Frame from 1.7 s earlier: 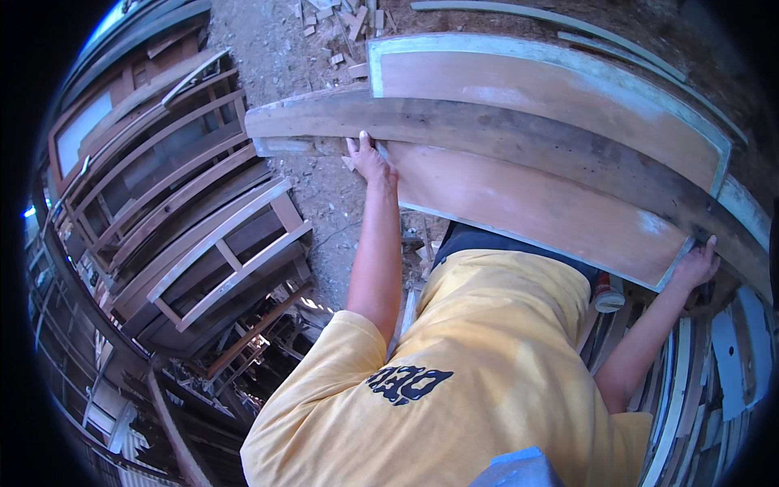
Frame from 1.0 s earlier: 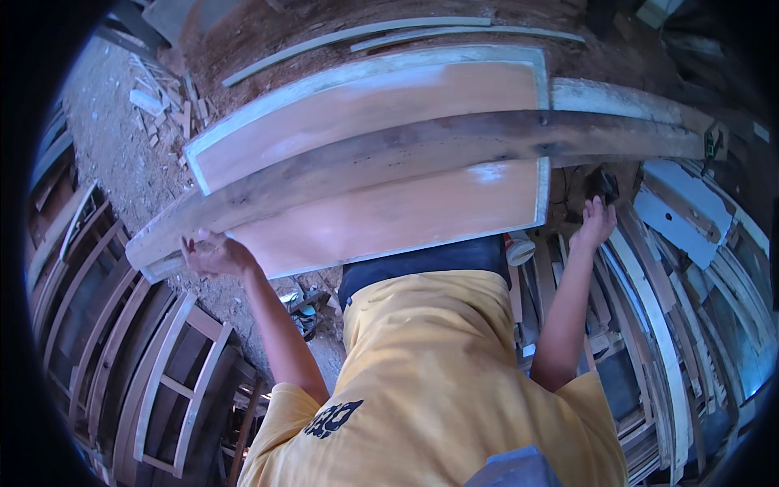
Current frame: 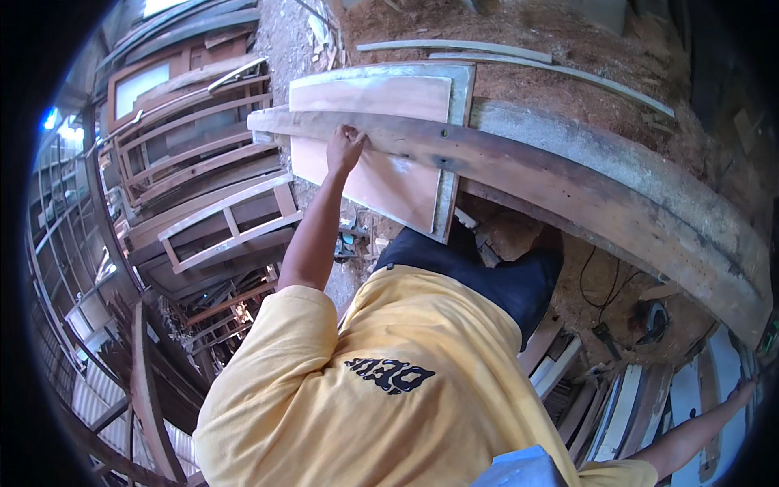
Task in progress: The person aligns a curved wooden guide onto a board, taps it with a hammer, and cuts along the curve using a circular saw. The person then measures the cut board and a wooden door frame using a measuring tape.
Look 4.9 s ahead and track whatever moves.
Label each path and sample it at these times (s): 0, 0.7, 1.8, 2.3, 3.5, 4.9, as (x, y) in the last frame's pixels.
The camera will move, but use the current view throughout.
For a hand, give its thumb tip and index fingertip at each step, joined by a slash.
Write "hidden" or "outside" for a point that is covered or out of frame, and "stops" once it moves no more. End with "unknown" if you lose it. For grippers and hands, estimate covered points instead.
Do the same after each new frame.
claw hammer: (720, 349) (586, 339) (438, 177) (421, 176) (312, 136) (329, 114)
left hand: (364, 132)/(352, 130) (390, 104)/(370, 81) (390, 101)/(369, 76) (380, 107)/(368, 89) (319, 135)/(305, 124) (319, 127)/(307, 117)
right hand: (753, 370)/(750, 369) (591, 314)/(611, 312) (435, 207)/(417, 175) (403, 205)/(416, 179) (312, 152)/(294, 137) (322, 127)/(307, 114)

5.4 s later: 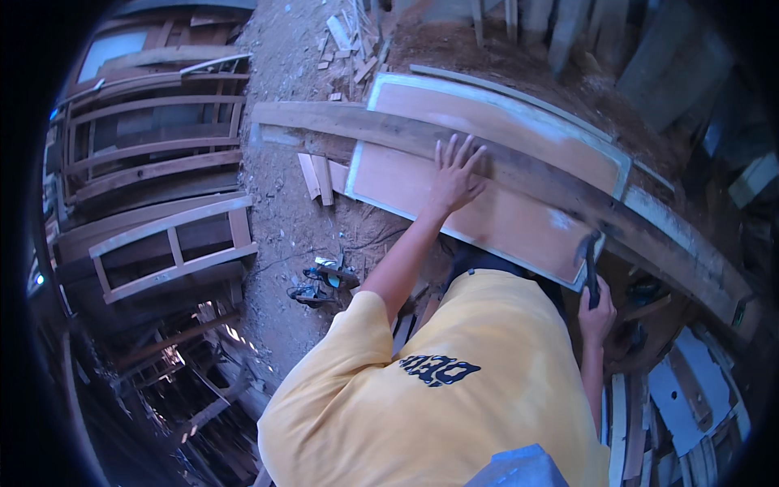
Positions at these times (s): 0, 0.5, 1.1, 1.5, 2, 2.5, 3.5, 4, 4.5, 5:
claw hammer: (592, 268) (570, 369) (567, 352) (591, 345) (574, 350) (544, 354) (549, 347) (569, 348) (569, 348) hidden
red circular saw: (628, 337) (628, 337) (628, 337) (628, 337) (628, 337) (628, 337) (628, 337) (628, 337) (635, 342) (643, 384)
left hand: (486, 183)/(483, 148) (523, 201)/(507, 152) (519, 202)/(507, 157) (515, 204)/(508, 163) (506, 199)/(498, 158) (501, 183)/(493, 141) (699, 276)/(718, 269) (707, 285)/(721, 266) (708, 287)/(720, 270) (692, 288)/(710, 273)
right hand: (587, 289)/(597, 276) (564, 382)/(571, 384) (563, 360)/(559, 366) (585, 343)/(583, 348) (566, 347)/(561, 349) (540, 352)/(543, 351) (544, 356)/(549, 355) (600, 332)/(605, 330) (625, 338)/(632, 339) (631, 394)/(631, 390)

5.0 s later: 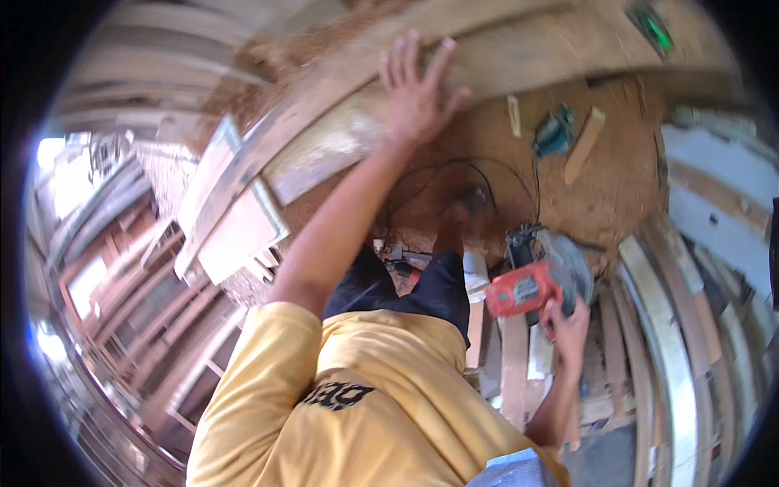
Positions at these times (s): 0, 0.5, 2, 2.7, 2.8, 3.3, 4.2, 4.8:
red circular saw: (544, 280) (284, 428) (206, 167) (212, 160) (211, 161) (217, 156) (217, 164) (211, 174)
left hand: (467, 90)/(452, 44) (239, 245)/(231, 254) (226, 234)/(221, 242) stops
right hand: (551, 301)/(555, 292) (412, 424)/(431, 410) (227, 137)/(228, 119) (235, 131)/(236, 113) (235, 133)/(235, 115) (240, 126)/(238, 111) (231, 136)/(227, 125) (219, 152)/(219, 137)

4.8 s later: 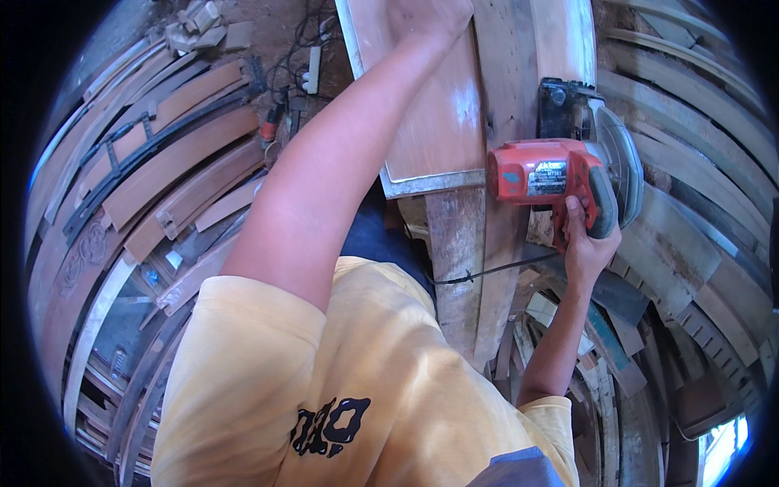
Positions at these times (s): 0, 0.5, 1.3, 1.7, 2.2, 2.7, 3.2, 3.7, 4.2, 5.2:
red circular saw: (570, 168) (571, 146) (571, 98) (571, 47) (567, 13) outside outside outside outside hidden
right hand: (571, 199)/(584, 187) (574, 174)/(586, 163) (579, 113)/(592, 102) (582, 46)/(595, 36) (579, 7)/(588, 1) outside outside unknown

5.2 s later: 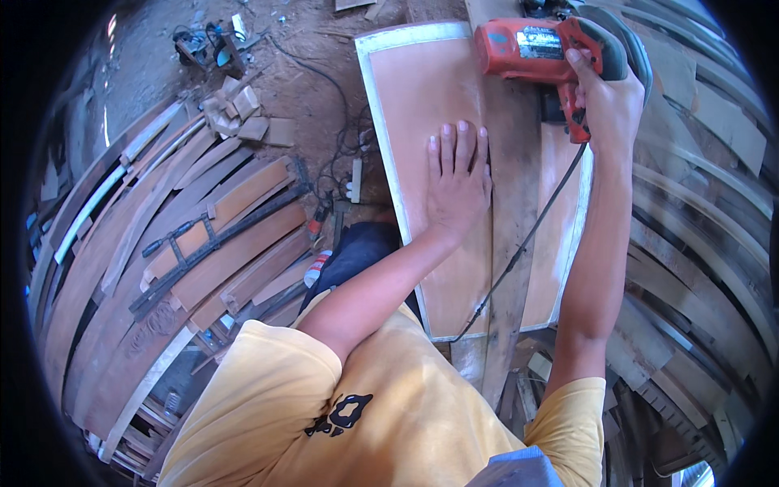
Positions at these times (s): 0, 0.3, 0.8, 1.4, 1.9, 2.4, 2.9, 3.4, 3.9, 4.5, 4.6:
long wooden guide plank: (511, 274) (511, 274) (511, 274) (511, 274) (511, 274) (511, 274) (511, 274) (511, 274) (511, 274) (514, 292) (511, 305)
red circular saw: (565, 51) (574, 19) (603, 360) (382, 483) (344, 449) (361, 377) (378, 360) (396, 342) stops
right hand: (572, 52)/(575, 48) (584, 16)/(587, 0) (595, 400)/(601, 398) (362, 468)/(359, 465) (317, 432)/(312, 428) (356, 369)/(353, 367) (367, 302)/(368, 304) (364, 297)/(371, 292) (415, 377)/(428, 376) (478, 369)/(518, 354) (482, 384)/(521, 369)

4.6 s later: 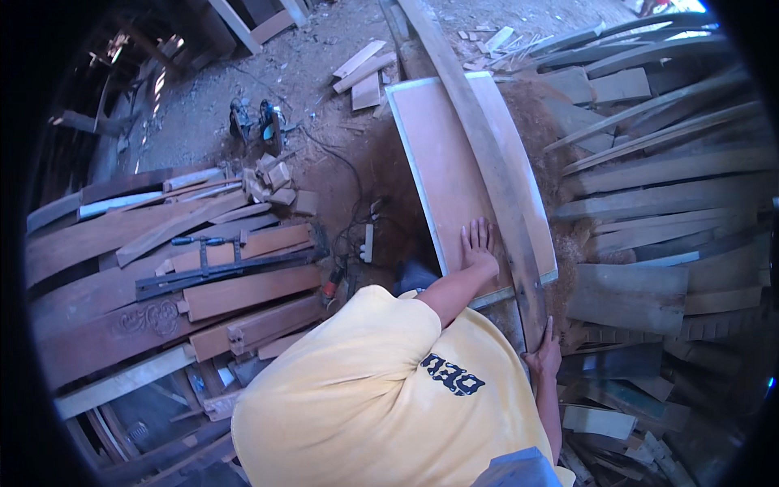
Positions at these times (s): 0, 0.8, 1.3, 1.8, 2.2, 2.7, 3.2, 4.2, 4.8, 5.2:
long wooden guide plank: (517, 250) (561, 237) (641, 198) (703, 297) (704, 246) (650, 290) stops
green and black measuring tape: (520, 476) (520, 476) (520, 476) (520, 476) (520, 476) (520, 476) (520, 474) (520, 470) (536, 471) (546, 471)
left hand: (492, 252)/(485, 223) (485, 166)/(501, 174) (605, 19)/(618, 25) unknown
right hand: (523, 356)/(553, 317) (571, 379)/(605, 347) (601, 309)/(644, 308) (602, 321)/(634, 334) (431, 412)/(442, 425) (467, 434)/(469, 439) (518, 460)/(516, 467) (510, 468)/(504, 473) (526, 466)/(522, 474) (550, 468)/(547, 467)

